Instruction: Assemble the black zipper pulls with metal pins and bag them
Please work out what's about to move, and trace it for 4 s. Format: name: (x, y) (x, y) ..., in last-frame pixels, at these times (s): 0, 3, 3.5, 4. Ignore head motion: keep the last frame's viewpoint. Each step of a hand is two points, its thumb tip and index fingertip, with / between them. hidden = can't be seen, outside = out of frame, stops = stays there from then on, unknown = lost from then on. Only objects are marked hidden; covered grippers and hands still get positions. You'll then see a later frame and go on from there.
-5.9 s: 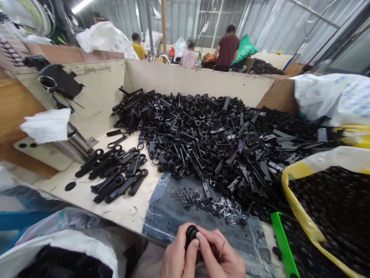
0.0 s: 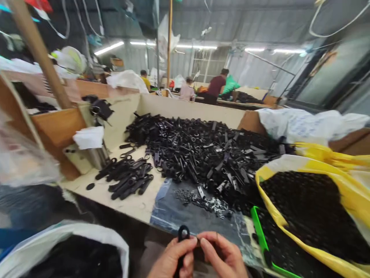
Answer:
black ring-ended zipper pull: (182, 243) (180, 223) (179, 225) (155, 190)
left hand: (197, 234)/(190, 249) (185, 223)/(183, 221) (182, 223)/(182, 223) (163, 189)/(155, 191)
right hand: (203, 237)/(196, 240) (193, 239)/(186, 238) unknown

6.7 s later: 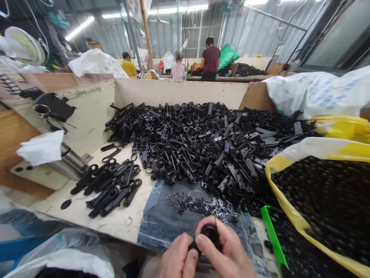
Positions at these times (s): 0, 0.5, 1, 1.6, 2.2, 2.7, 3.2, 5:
black ring-ended zipper pull: (205, 238) (182, 228) (109, 207) hidden hidden hidden hidden hidden
black ring-ended zipper pull: hidden hidden hidden (155, 174) (170, 194) (189, 218) (189, 230) (199, 256)
thin metal needle tool: (216, 224) (193, 227) hidden hidden (212, 178) (202, 204) (207, 226) hidden
right hand: (197, 232)/(197, 238) (179, 230)/(174, 231) (151, 204)/(153, 192) (159, 178)/(161, 176) (210, 185)/(209, 184) (208, 205)/(204, 209) (206, 238)/(201, 233) (214, 264)/(205, 227)

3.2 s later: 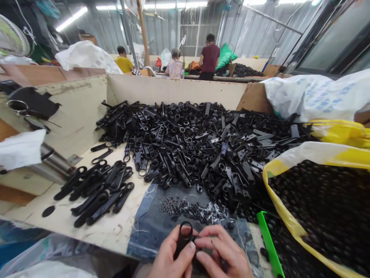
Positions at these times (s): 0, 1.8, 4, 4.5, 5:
black ring-ended zipper pull: (183, 240) (194, 271) (177, 257) (152, 211) (153, 216)
thin metal needle tool: (202, 237) hidden hidden hidden (179, 217)
left hand: (194, 241)/(192, 231) (201, 275)/(208, 268) (185, 262)/(183, 263) (151, 212)/(153, 215) (150, 217)/(151, 226)
right hand: (202, 250)/(196, 244) outside/(201, 236) (184, 259)/(181, 250) (188, 233)/(183, 240) (180, 219)/(179, 227)

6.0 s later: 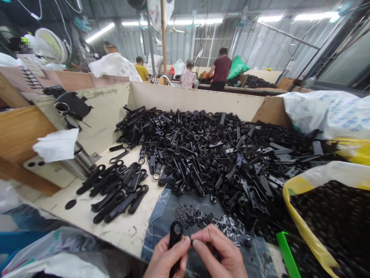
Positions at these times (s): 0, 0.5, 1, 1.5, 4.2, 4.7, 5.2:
black ring-ended zipper pull: (175, 239) (182, 247) (193, 253) (198, 254) hidden hidden (190, 240)
thin metal needle tool: (210, 236) (218, 245) hidden hidden hidden (241, 186) (231, 191)
left hand: (189, 236)/(184, 253) (198, 243)/(196, 256) (203, 246)/(205, 268) (207, 261)/(211, 256) unknown
right hand: (196, 241)/(190, 245) (202, 247)/(198, 253) (212, 259)/(206, 254) (217, 251)/(215, 247) (199, 269)/(196, 270) (245, 191)/(241, 188) (239, 195)/(235, 196)

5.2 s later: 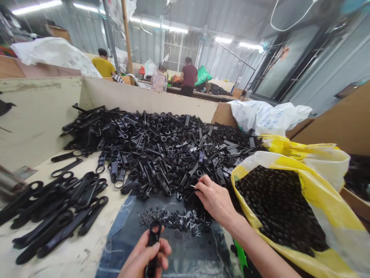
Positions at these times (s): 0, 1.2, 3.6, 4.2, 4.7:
black ring-ended zipper pull: (153, 246) (162, 242) (42, 201) hidden hidden
thin metal needle tool: (194, 187) hidden (170, 190) (199, 214) (172, 191)
left hand: (162, 238)/(162, 229) (164, 239)/(164, 217) (49, 204)/(55, 189) (146, 240)/(151, 233) (151, 244)/(157, 241)
right hand: (200, 190)/(197, 191) (167, 263)/(163, 264) (171, 191)/(174, 198) (194, 221)/(192, 230) (175, 193)/(173, 196)

